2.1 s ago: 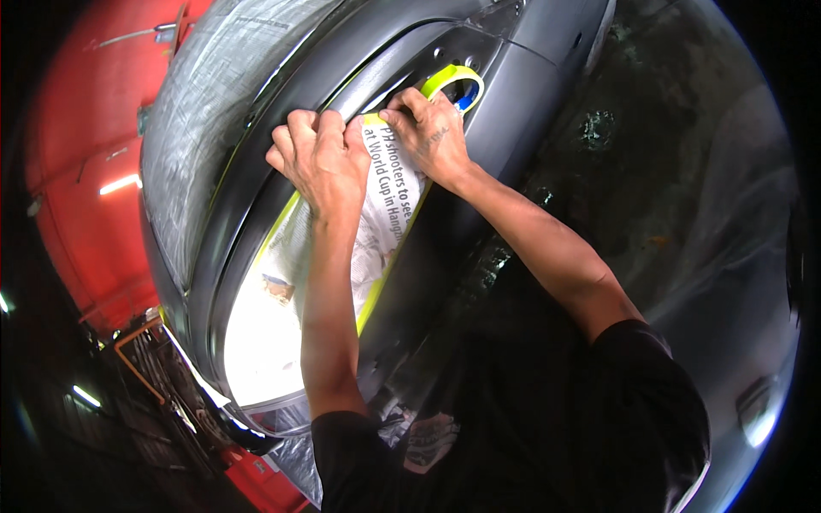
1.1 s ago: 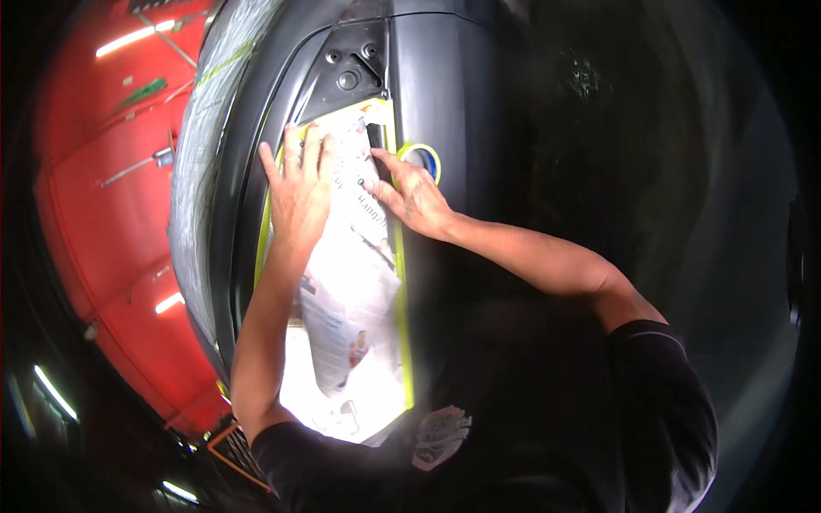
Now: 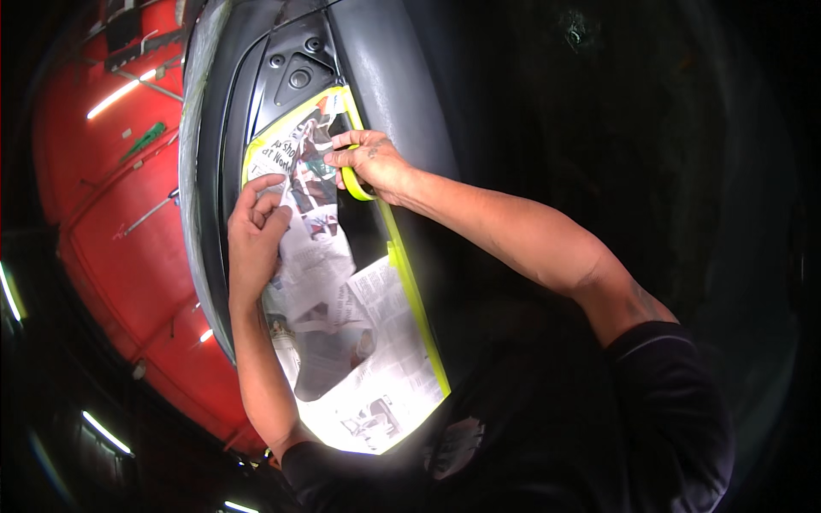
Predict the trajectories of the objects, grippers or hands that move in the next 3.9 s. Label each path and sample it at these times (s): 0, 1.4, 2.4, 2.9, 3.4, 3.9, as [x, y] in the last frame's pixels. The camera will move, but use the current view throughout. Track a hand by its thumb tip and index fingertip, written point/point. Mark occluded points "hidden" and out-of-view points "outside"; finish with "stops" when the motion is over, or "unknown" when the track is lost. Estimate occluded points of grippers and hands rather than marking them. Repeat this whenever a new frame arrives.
yellow masking tape roll: [357, 177] [418, 193] [404, 237] [441, 204] [406, 202] [422, 206]
newspaper sheet with World Cup headline: [312, 218] [326, 240] [325, 250] [328, 251] [322, 255] [321, 255]
left hand: [290, 214]/[284, 178] [349, 189]/[353, 149] [358, 193]/[356, 148] [354, 203]/[354, 143] [368, 201]/[356, 142] [369, 198]/[361, 145]
right hand: [328, 159]/[330, 145] [368, 194]/[373, 204] [366, 213]/[366, 230] [393, 230]/[397, 215] [392, 237]/[386, 219] [411, 239]/[383, 220]

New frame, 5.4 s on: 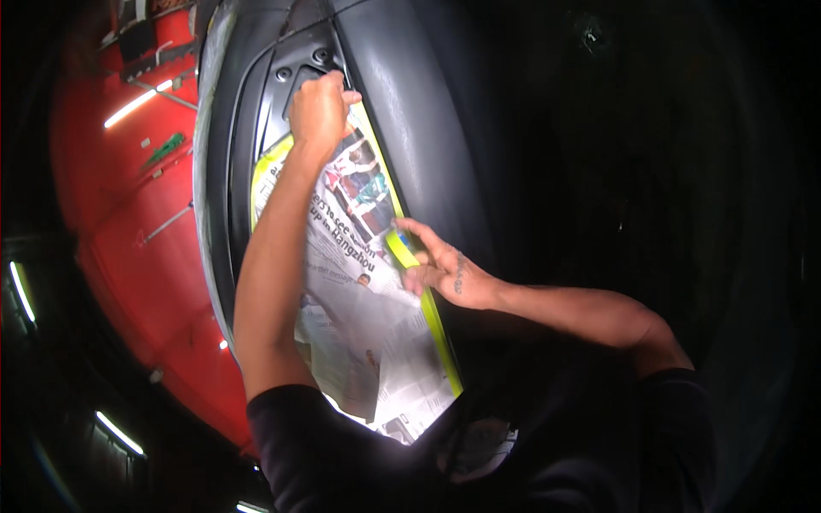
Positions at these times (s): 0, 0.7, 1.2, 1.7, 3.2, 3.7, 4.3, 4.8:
yellow masking tape roll: [403, 250] [405, 244] [398, 243] [395, 240] [390, 225] [388, 214] [382, 192] [378, 183]
left hand: [358, 93]/[338, 97] [394, 243]/[401, 228] [395, 256]/[393, 254] [389, 259]/[390, 247] [367, 197]/[368, 179] [371, 183]/[367, 186] [348, 110]/[347, 109] [348, 105]/[346, 98]
right hand: [412, 272]/[400, 225] [412, 256]/[409, 250] [408, 260]/[408, 256] [396, 260]/[405, 265] [391, 245]/[398, 256] [392, 239]/[396, 243] [389, 215]/[388, 177] [397, 199]/[386, 161]

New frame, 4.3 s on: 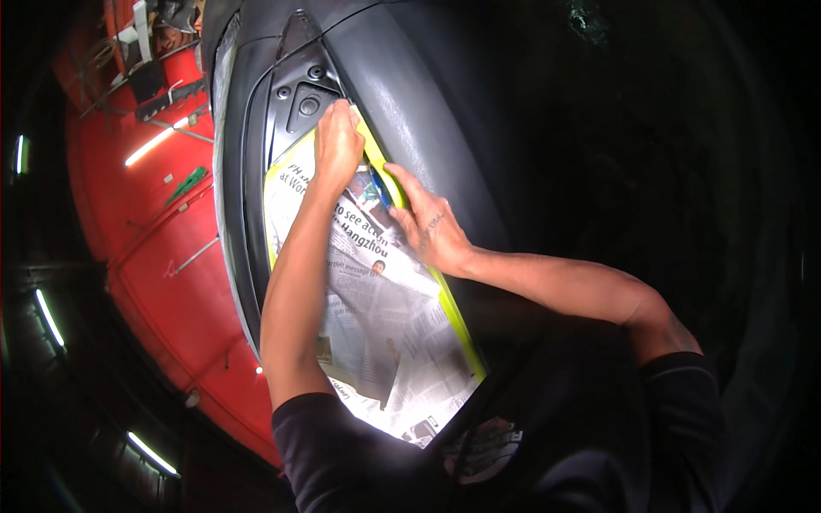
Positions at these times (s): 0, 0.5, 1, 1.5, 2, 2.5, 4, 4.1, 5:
yellow masking tape roll: [387, 187] [383, 180] [384, 178] [422, 224] [432, 243] [437, 240] [454, 269] [454, 270] [462, 294]
left hand: [349, 118]/[348, 118] [349, 113]/[346, 107] [349, 111]/[351, 108] [356, 122]/[358, 114] [375, 134]/[356, 109] [391, 159]/[369, 122] [405, 221]/[389, 154] [403, 220]/[390, 154] [411, 210]/[391, 147]
right hand: [396, 209]/[391, 173] [403, 194]/[388, 158] [409, 191]/[388, 153] [427, 211]/[418, 188] [419, 217]/[409, 208] [423, 213]/[415, 201] [438, 246]/[429, 235] [436, 246]/[429, 237] [462, 277]/[450, 261]

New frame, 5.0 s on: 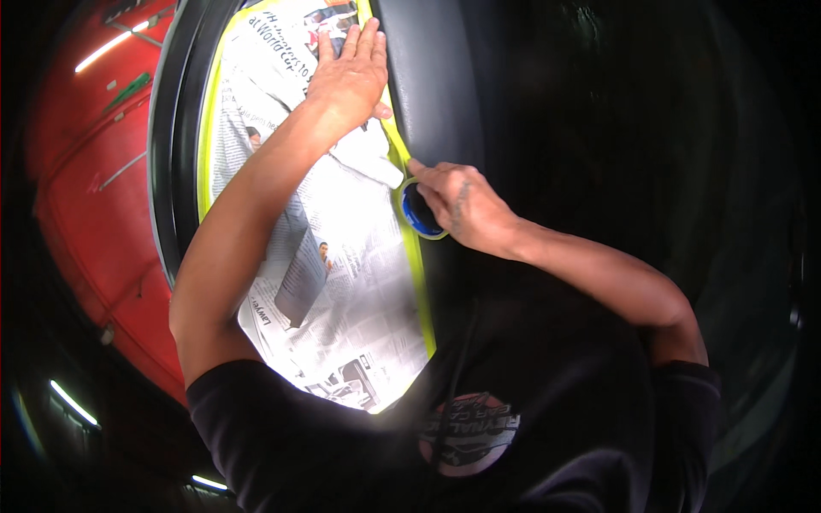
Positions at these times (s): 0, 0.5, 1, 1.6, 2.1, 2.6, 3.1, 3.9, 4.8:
yellow masking tape roll: [425, 208] [420, 219] [420, 214] [443, 44] [388, 16] [388, 116] [371, 134] [108, 152] [87, 179]
newspaper sheet with World Cup headline: [295, 115] [295, 115] [295, 115] [295, 115] [295, 115] [302, 173] [306, 156] [271, 139] [290, 130]
left hand: [377, 107]/[376, 34] [379, 139]/[377, 55] [390, 150]/[382, 64] [423, 171]/[399, 111] [444, 203]/[421, 209] [316, 268]/[306, 268] [374, 263]/[366, 250] [332, 175]/[330, 149] [305, 170]/[296, 166]
right hand: [428, 187]/[415, 167] [410, 194]/[409, 186] [404, 209]/[398, 214] [433, 78]/[403, 57] [406, 53]/[377, 57] [364, 142]/[372, 131] [328, 140]/[339, 141] [206, 177]/[188, 188] [167, 173]/[153, 193]

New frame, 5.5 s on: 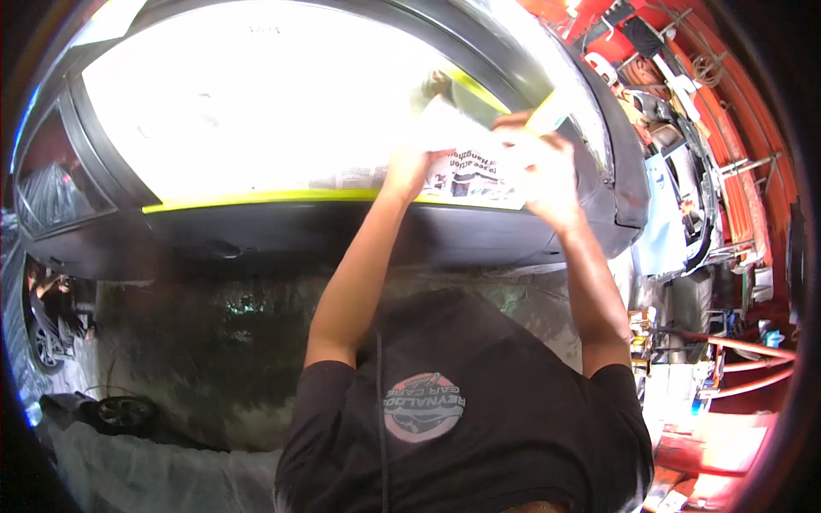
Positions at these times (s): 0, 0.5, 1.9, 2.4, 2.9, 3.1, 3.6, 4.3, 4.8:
yellow masking tape roll: [548, 115] [453, 144] [500, 168] [491, 166] [529, 174] [527, 174] [504, 189] [452, 212] [410, 228]
newspaper sheet with World Cup headline: [464, 151] [414, 146] [430, 144] [442, 150] [478, 156] [463, 155] stops
left hand: [441, 131]/[443, 123] [382, 131]/[382, 115] [394, 143]/[386, 122] [405, 137]/[401, 114] [442, 159]/[455, 134] [427, 159]/[438, 132] [413, 157]/[421, 130] [438, 196]/[441, 195] [392, 152]/[395, 152]
right hand: [495, 152]/[495, 139] [428, 174]/[419, 163] [472, 168]/[470, 139] [463, 168]/[466, 141] [492, 181]/[503, 150] [488, 186]/[503, 149] [505, 205]/[503, 171] [458, 217]/[462, 188] [400, 242]/[412, 217]

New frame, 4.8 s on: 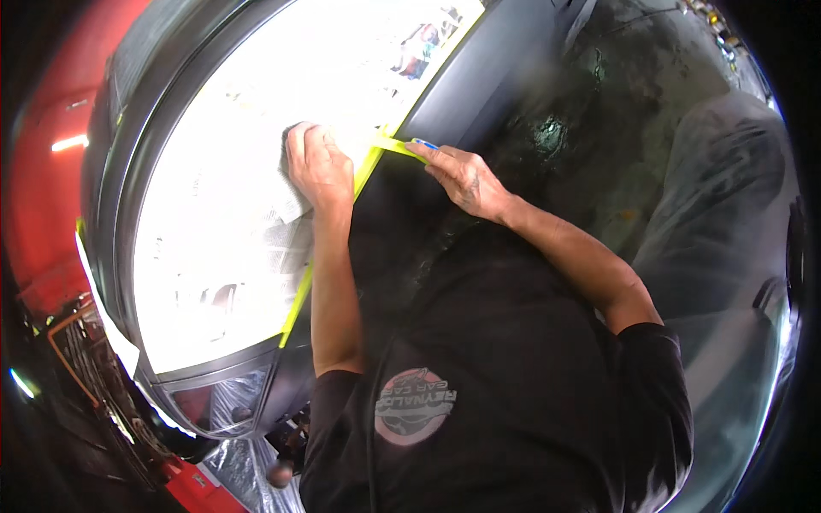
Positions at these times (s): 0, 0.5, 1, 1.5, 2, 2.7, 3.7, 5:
yellow masking tape roll: [422, 150] [440, 134] [438, 150] [419, 149] [408, 145] [422, 153] [436, 160] hidden
left hand: [327, 132]/[327, 131] [335, 130]/[333, 130] [328, 127]/[328, 130] [329, 121]/[322, 124] [353, 124]/[337, 139] [373, 130]/[359, 142] [374, 135]/[367, 148] [371, 117]/[357, 124]
right hand: [430, 168]/[411, 142] [445, 150]/[407, 124] [433, 168]/[393, 139] [421, 158]/[394, 135] [415, 157]/[388, 135] [427, 167]/[404, 142] [441, 165]/[425, 149] [409, 146]/[390, 131]

